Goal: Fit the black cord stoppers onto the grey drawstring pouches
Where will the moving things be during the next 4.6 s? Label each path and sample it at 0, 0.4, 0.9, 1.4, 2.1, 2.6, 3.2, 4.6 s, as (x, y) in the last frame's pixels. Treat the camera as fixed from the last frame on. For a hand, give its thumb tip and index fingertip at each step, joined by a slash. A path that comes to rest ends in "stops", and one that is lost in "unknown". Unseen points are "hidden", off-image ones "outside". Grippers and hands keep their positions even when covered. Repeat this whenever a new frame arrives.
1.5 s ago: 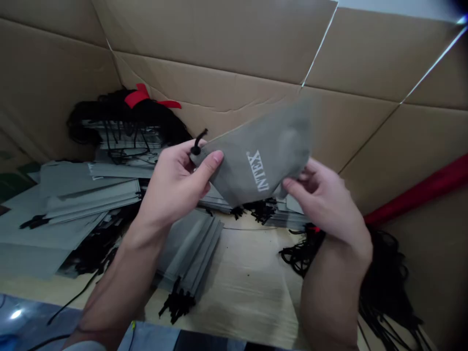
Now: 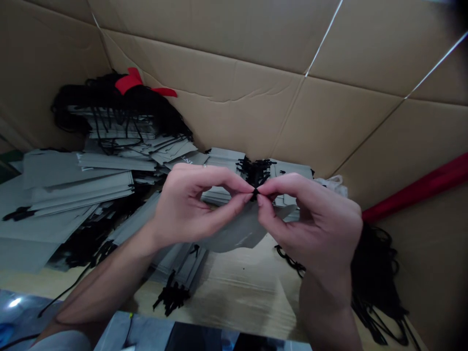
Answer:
grey INTEX drawstring pouch: (240, 230) (247, 238) (242, 259) (247, 245) (257, 273) (252, 233) (260, 223) (261, 249)
left hand: (254, 199)/(256, 200) (246, 199)/(251, 201) (243, 209)/(246, 211) (241, 213)/(248, 219) (248, 219)/(252, 223) (251, 207)/(252, 213) (255, 206)/(261, 207) (257, 215)/(257, 219)
right hand: (265, 195)/(262, 198) (263, 194)/(258, 200) (259, 208)/(256, 210) (258, 216)/(251, 219) (261, 223)/(260, 221) (266, 205)/(261, 213) (273, 200)/(263, 204) (272, 201)/(268, 212)

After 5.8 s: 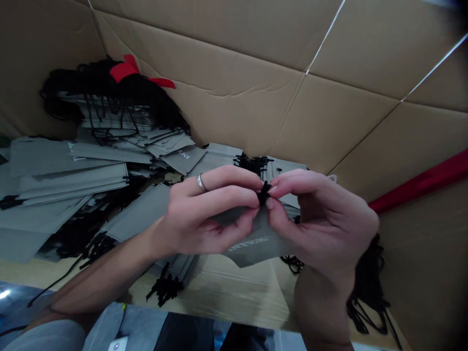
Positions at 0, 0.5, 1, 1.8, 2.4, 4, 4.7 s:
grey INTEX drawstring pouch: (254, 244) (251, 240) (255, 234) (249, 223) (235, 236) (230, 247) (232, 260)
right hand: (273, 198)/(272, 201) (272, 194)/(274, 195) (270, 196)/(272, 196) (269, 206)/(280, 173) (263, 218)/(272, 215) (249, 221)/(260, 203) (256, 231)/(267, 216)

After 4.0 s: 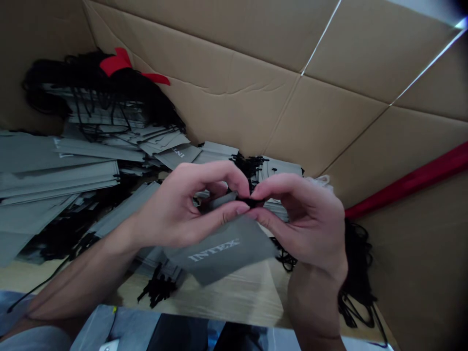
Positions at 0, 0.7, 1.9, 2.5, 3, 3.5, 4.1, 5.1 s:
grey INTEX drawstring pouch: (223, 246) (225, 259) (227, 246) (224, 254) (235, 246) (238, 244) (233, 244) (230, 249)
left hand: (249, 207)/(243, 195) (245, 228)/(224, 241) (252, 203)/(246, 199) (248, 219)/(252, 215) (251, 224)/(244, 211) (250, 202)/(243, 196) (249, 205)/(244, 196) (257, 214)/(247, 202)
right hand: (244, 220)/(254, 201) (250, 230)/(261, 215) (255, 197)/(263, 200) (252, 210)/(257, 219) (251, 203)/(257, 215) (250, 198)/(241, 203) (253, 199)/(252, 193) (255, 200)/(260, 202)

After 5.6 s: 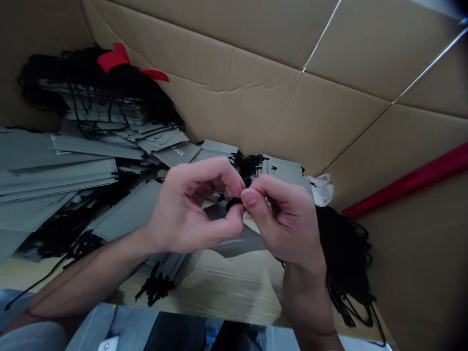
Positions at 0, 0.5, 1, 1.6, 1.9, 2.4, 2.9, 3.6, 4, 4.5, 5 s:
grey INTEX drawstring pouch: (238, 244) (230, 253) (232, 243) (229, 256) (216, 265) (230, 265) (244, 332) (225, 243) (220, 245) (235, 239) (230, 243)
left hand: (257, 218)/(241, 206) (241, 215)/(217, 215) (260, 208)/(235, 221) (253, 221)/(217, 228) (247, 216)/(209, 225) (250, 233)/(212, 241) (245, 286)/(230, 316) (255, 197)/(252, 200) (253, 196)/(250, 207) (259, 206)/(256, 196) (262, 205)/(251, 193)
right hand: (236, 196)/(255, 218) (236, 189)/(255, 217) (307, 164)/(277, 198) (268, 182)/(284, 214) (278, 175)/(278, 209) (250, 203)/(275, 224) (263, 193)/(278, 218) (259, 210)/(268, 182) (266, 188)/(269, 186) (251, 191)/(258, 191) (256, 192)/(254, 185)

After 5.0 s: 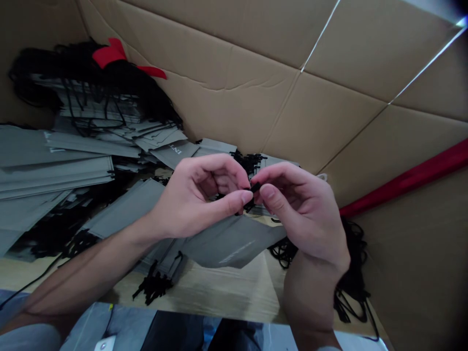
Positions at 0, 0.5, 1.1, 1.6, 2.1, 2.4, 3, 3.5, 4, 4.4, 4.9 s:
grey INTEX drawstring pouch: (228, 242) (233, 226) (222, 187) (234, 197) (234, 191) (234, 196) (239, 229) (237, 228) (240, 252) (247, 239) (243, 247)
left hand: (261, 205)/(250, 192) (252, 173)/(239, 166) (238, 178)/(228, 168) (243, 172)/(239, 162) (243, 162)/(239, 158) (250, 167)/(243, 170) (253, 188)/(243, 207) (262, 182)/(244, 194) (262, 190)/(246, 179) (244, 197)/(252, 192) (230, 207)/(238, 203)
right hand: (254, 191)/(253, 184) (241, 209)/(241, 200) (222, 229)/(212, 227) (260, 174)/(265, 158) (266, 170)/(264, 167) (261, 182)/(258, 183) (257, 183)/(247, 185) (252, 183)/(253, 185) (254, 188)/(253, 188) (258, 191)/(254, 195) (252, 200)/(246, 204)

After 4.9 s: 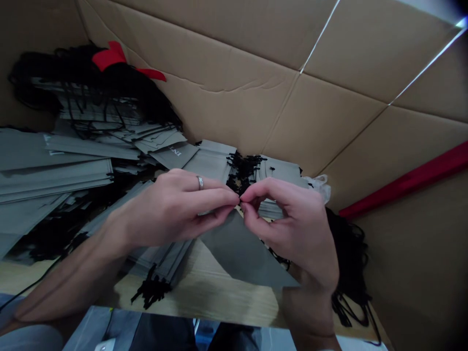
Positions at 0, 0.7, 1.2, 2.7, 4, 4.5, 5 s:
grey INTEX drawstring pouch: (241, 252) (245, 281) (246, 298) (216, 276) (217, 281) (208, 281) (206, 285)
left hand: (229, 210)/(236, 207) (231, 216)/(231, 219) (238, 215)/(240, 214) unknown
right hand: (251, 203)/(245, 208) (246, 216)/(244, 215) (253, 208)/(249, 208) (261, 198)/(262, 200) (256, 198)/(257, 196) (257, 199)/(260, 198) (259, 200)/(259, 200)

